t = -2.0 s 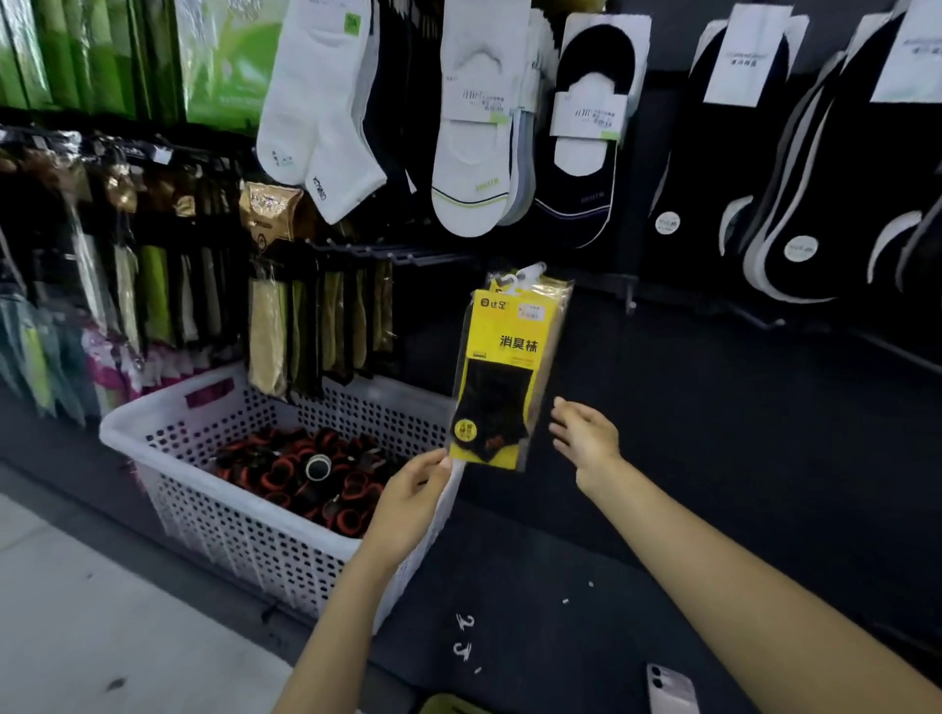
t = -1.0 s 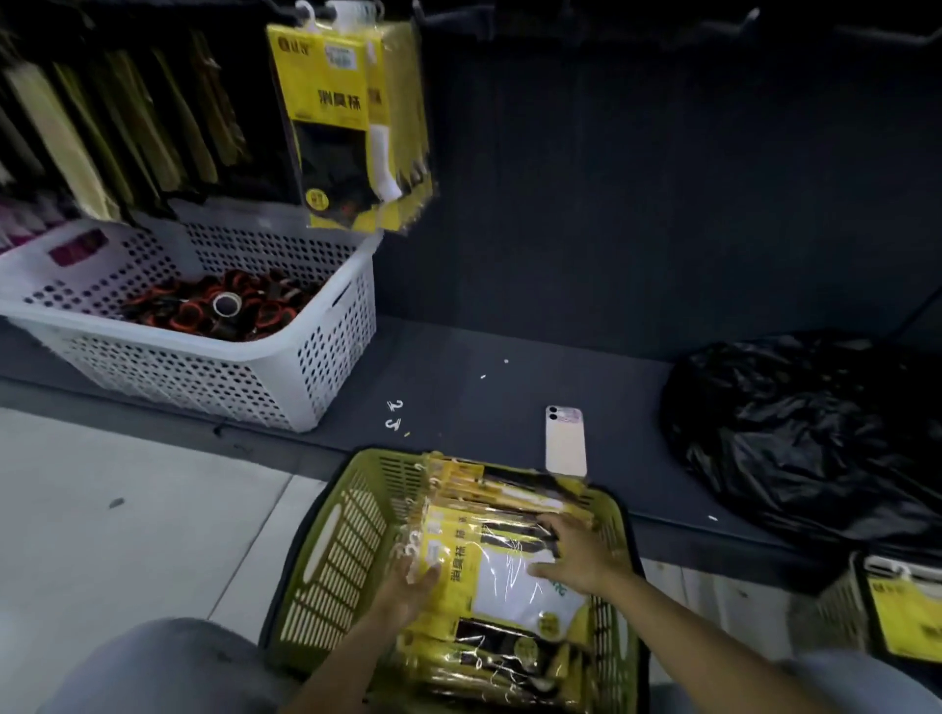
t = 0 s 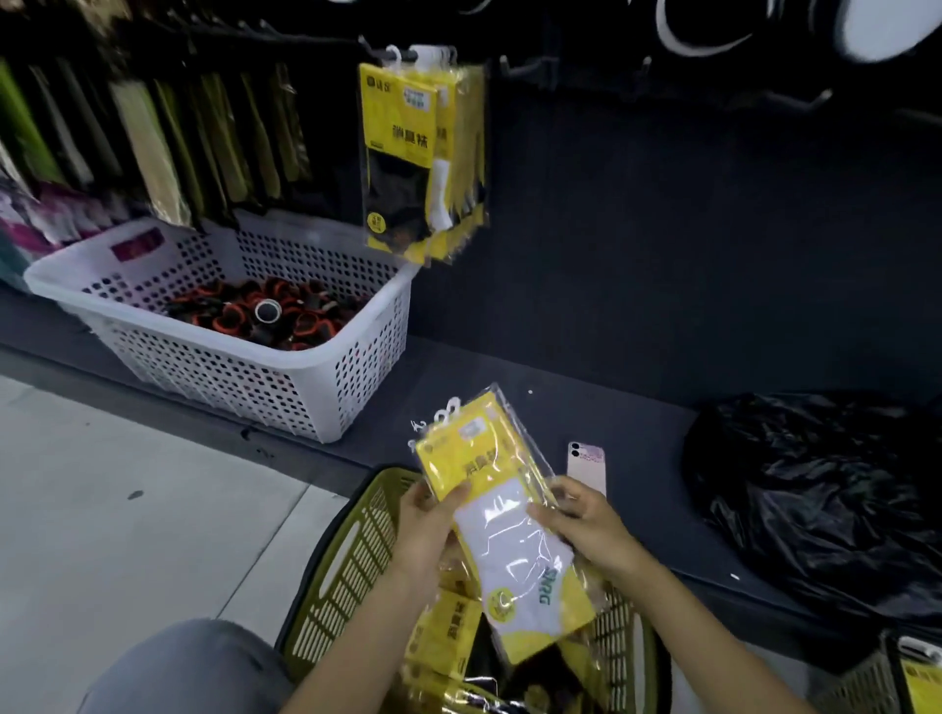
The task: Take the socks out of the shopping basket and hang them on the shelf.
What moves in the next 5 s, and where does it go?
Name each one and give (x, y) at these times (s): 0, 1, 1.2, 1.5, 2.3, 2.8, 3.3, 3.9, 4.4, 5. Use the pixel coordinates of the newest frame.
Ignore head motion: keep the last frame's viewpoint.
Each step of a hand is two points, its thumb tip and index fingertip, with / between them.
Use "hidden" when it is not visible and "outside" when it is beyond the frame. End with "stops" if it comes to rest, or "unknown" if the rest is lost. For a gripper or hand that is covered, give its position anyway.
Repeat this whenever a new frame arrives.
yellow pack of white socks with green logo: (505, 527) (310, 242) (264, 237) (260, 244) (322, 258) (278, 259) (297, 265) (388, 268) (415, 221) (406, 196)
yellow pack of black socks with white logo: hidden (424, 225) (404, 200) (401, 194) (377, 77) hidden hidden hidden hidden hidden
yellow pack of charcoal socks: hidden (354, 225) (312, 205) (301, 200) (372, 206) (404, 207) (413, 180) (382, 85) hidden hidden
left hand: (470, 483)/(450, 480) (291, 202)/(283, 181) (232, 189)/(218, 170) (224, 192)/(211, 176) (284, 200)/(282, 181) (232, 199)/(227, 181) (251, 208)/(248, 193) (334, 212)/(332, 193) (344, 222)/(347, 205) (379, 299)/(373, 282)
right hand: (527, 510)/(526, 495) (449, 163)/(436, 170) (427, 137)/(415, 144) (428, 144)/(426, 159) (380, 165)/(369, 168) (426, 124)/(417, 123) (439, 144)/(448, 157) (379, 177)/(369, 185) (414, 138)/(409, 157) (461, 256)/(469, 253)

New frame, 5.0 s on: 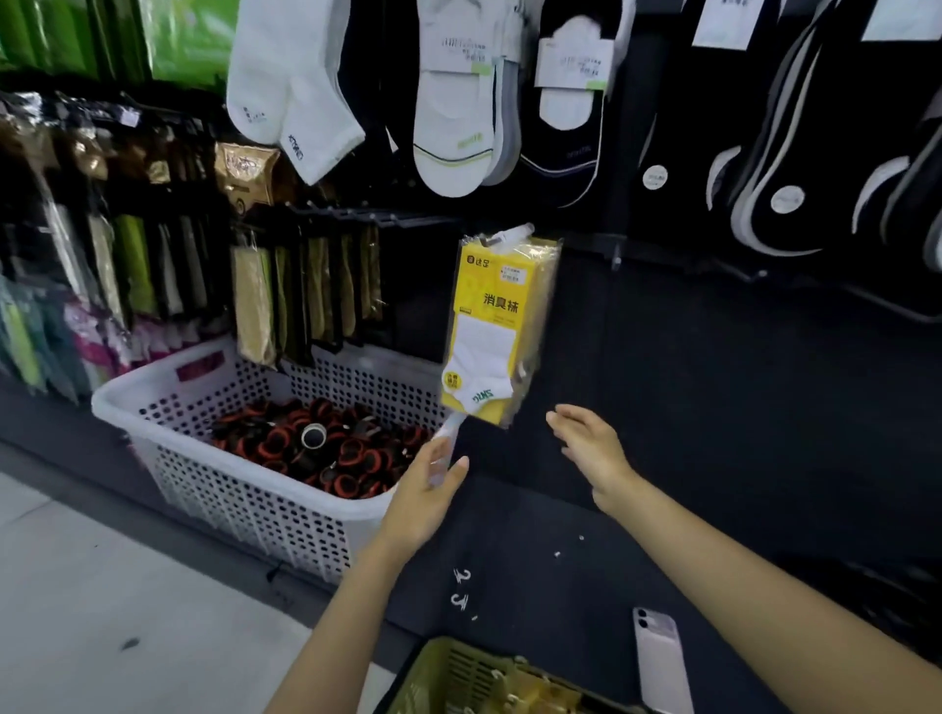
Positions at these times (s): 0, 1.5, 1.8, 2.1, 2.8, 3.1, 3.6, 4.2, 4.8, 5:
yellow pack of black socks: hidden outside outside outside (610, 563) (543, 462) (481, 365) (490, 327) (490, 327) hidden
yellow pack of black socks with red logo: hidden hidden hidden hidden (553, 558) (455, 446) (341, 400) (404, 423) (479, 429) (493, 390)
yellow pack of black socks: hidden hidden hidden hidden hidden hidden hidden hidden (392, 422) (363, 411)
left hand: (464, 457)/(453, 434) outside outside outside (554, 476)/(554, 468) (436, 378)/(443, 378) (309, 340)/(319, 339) (382, 352)/(389, 345) (371, 349)/(376, 381) (330, 342)/(340, 358)
right hand: (547, 415)/(551, 409) outside outside outside (615, 469)/(617, 469) (570, 377)/(566, 372) (504, 292)/(502, 292) (478, 334)/(477, 348) (511, 344)/(504, 341) (530, 316)/(524, 313)

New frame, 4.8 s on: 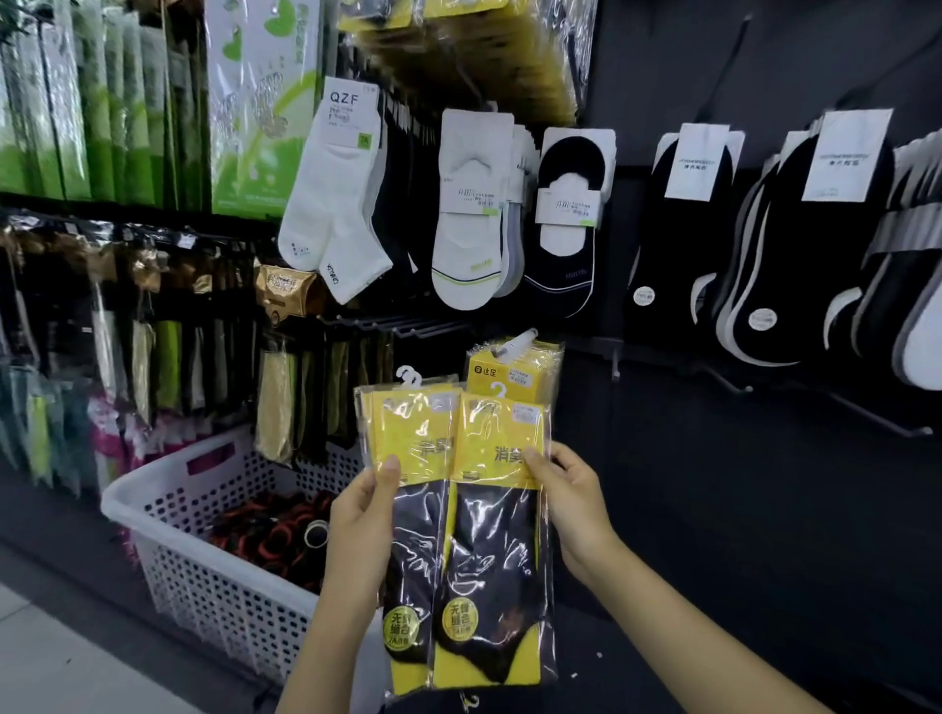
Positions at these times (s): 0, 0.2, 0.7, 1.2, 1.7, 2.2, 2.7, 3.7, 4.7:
yellow pack of black socks with red logo: (495, 539) (507, 497) (492, 461) (505, 379) (505, 379) (505, 379) hidden hidden hidden
yellow pack of black socks: (412, 533) (384, 522) (362, 524) (417, 528) (471, 535) (477, 522) (511, 481) (500, 404) hidden
yellow pack of white socks with green logo: hidden hidden hidden hidden hidden (394, 546) (372, 531) (446, 543) (482, 462)
left hand: (394, 458)/(397, 489) (356, 452)/(365, 468) (326, 455)/(336, 450) (385, 456)/(402, 465) (439, 470)/(463, 467) (424, 471)/(418, 468) (344, 455)/(368, 459) (432, 472)/(444, 469) (455, 527)/(447, 499)
right hand: (523, 450)/(516, 446) (540, 422)/(534, 420) (519, 402)/(520, 413) (504, 441)/(498, 453) (492, 459)/(500, 457) (492, 443)/(492, 436) (541, 413)/(542, 407) (472, 473)/(462, 467) (542, 488)/(541, 488)

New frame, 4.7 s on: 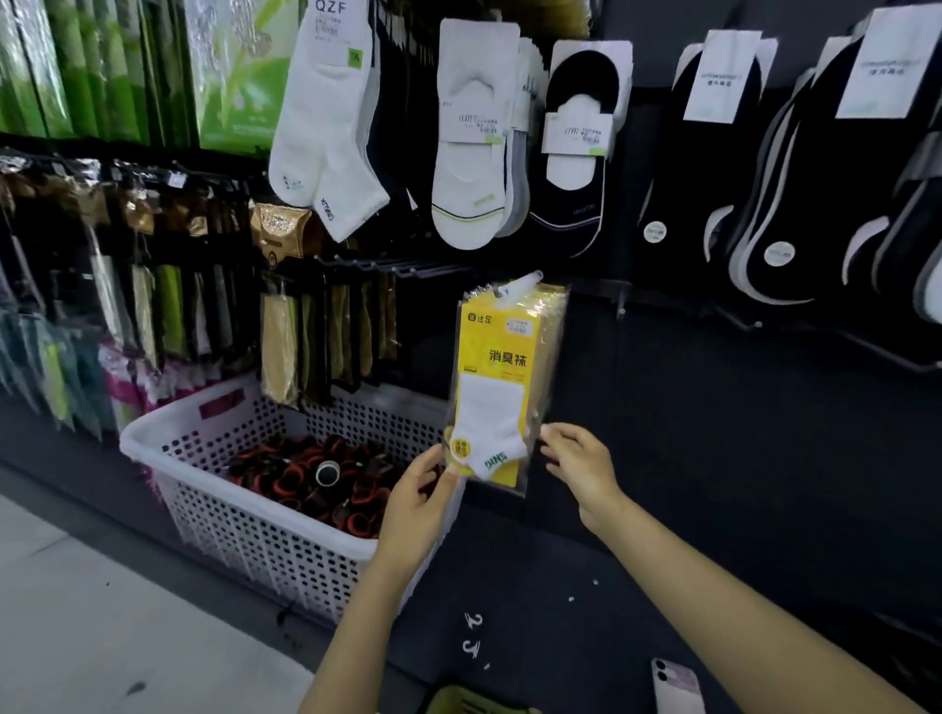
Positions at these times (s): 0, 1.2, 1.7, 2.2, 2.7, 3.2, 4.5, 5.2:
yellow pack of gray socks: hidden outside outside (635, 647) (591, 514) (619, 453) (612, 382) (612, 382)
yellow pack of black socks: hidden hidden hidden (537, 614) (524, 459) (486, 463) (521, 453) (491, 398)
yellow pack of black socks: hidden hidden hidden hidden (488, 456) (411, 403) (419, 460) (396, 436)
left hand: (456, 462)/(449, 436) outside outside (603, 603)/(591, 593) (563, 460)/(545, 468) (453, 393)/(450, 429) (408, 394)/(387, 448) (366, 382)/(349, 438)
right hand: (542, 426)/(542, 427) outside outside (657, 680)/(641, 649) (615, 443)/(609, 438) (644, 382)/(634, 387) (551, 369)/(550, 360) (526, 370)/(536, 377)

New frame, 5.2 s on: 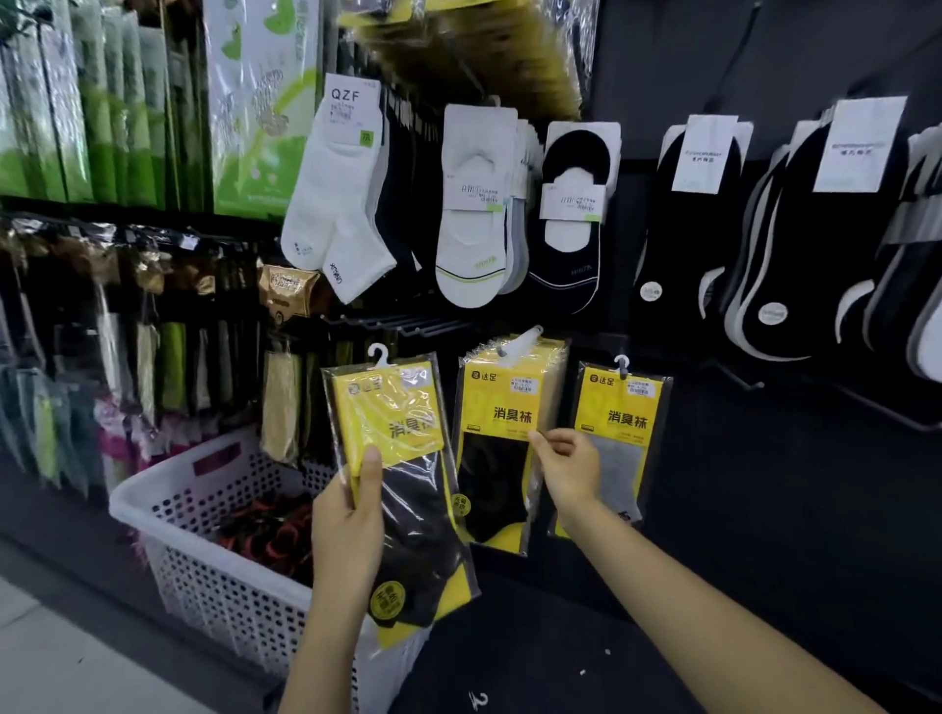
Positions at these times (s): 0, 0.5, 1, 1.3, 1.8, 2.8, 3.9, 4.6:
yellow pack of black socks: (496, 456) (503, 378) stops
yellow pack of black socks: (400, 501) (519, 543) (626, 513) (606, 489) (602, 452) (602, 452) (602, 452) hidden
yellow pack of gray socks: outside outside outside outside outside outside (657, 615) (647, 528)
yellow pack of black socks: hidden hidden hidden hidden hidden hidden (599, 685) (521, 544)
left hand: (373, 448)/(355, 506) (502, 477)/(523, 494) (594, 522)/(587, 489) (569, 539)/(563, 517) outside outside (637, 594)/(624, 563) (486, 473)/(467, 530)
right hand: (531, 427)/(541, 434) (562, 473)/(554, 475) (664, 445)/(659, 444) (652, 460)/(654, 461) outside outside (690, 607)/(690, 572) (670, 498)/(656, 504)

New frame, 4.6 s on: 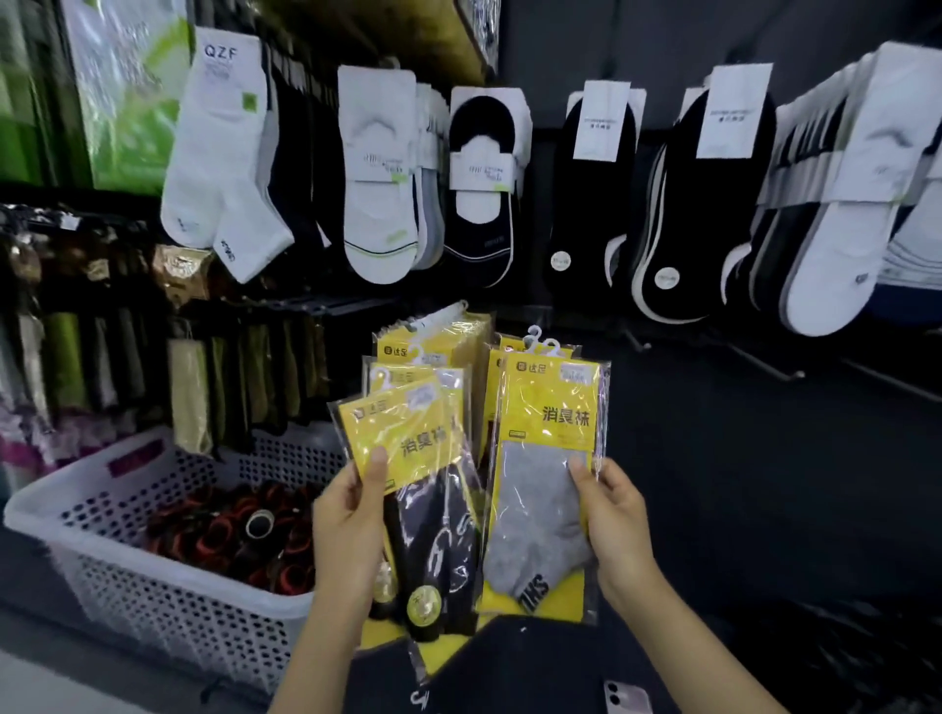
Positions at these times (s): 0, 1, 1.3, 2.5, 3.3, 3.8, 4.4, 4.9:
yellow pack of gray socks: (542, 489) (529, 412) (529, 412) hidden hidden hidden hidden hidden
yellow pack of black socks: (418, 515) (436, 553) (477, 559) (523, 419) hidden hidden hidden hidden
yellow pack of black socks: (383, 567) (425, 387) (405, 509) (419, 507) (526, 476) (521, 438) stops
left hand: (380, 449)/(364, 507) (405, 454)/(412, 447) (379, 446)/(415, 467) (371, 450)/(394, 481) (461, 482)/(486, 471) (477, 556)/(488, 550) outside outside
right hand: (570, 459)/(558, 466) (471, 476)/(476, 466) (506, 479)/(505, 478) (531, 440)/(527, 441) (546, 415)/(538, 418) (574, 476)/(572, 479) outside outside

